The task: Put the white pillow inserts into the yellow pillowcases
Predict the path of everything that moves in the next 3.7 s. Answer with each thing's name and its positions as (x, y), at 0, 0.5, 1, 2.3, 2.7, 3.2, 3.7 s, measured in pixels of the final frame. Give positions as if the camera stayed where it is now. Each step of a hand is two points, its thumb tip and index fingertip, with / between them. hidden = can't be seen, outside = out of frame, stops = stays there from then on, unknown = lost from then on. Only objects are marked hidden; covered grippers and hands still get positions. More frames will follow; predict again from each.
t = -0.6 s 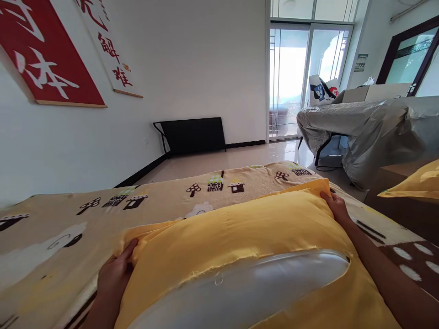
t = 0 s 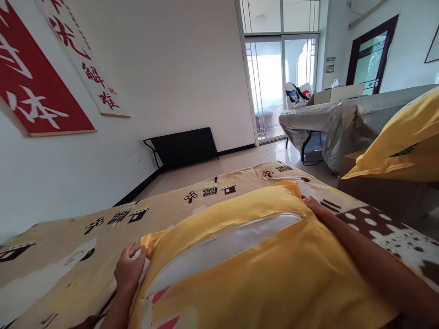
yellow pillowcase with white insert: (244, 260) (255, 301) (265, 310) (245, 288) (240, 284) (227, 260) (228, 243)
left hand: (147, 246)/(142, 241) (170, 320)/(177, 282) (189, 300)/(192, 275) (165, 271)/(163, 279) (163, 274)/(159, 277) (145, 230)/(134, 231) (158, 228)/(151, 234)
right hand: (297, 200)/(298, 200) (370, 251)/(370, 244) (360, 240)/(350, 232) (288, 217)/(287, 218) (285, 221)/(291, 224) (280, 188)/(287, 193) (267, 185)/(273, 190)

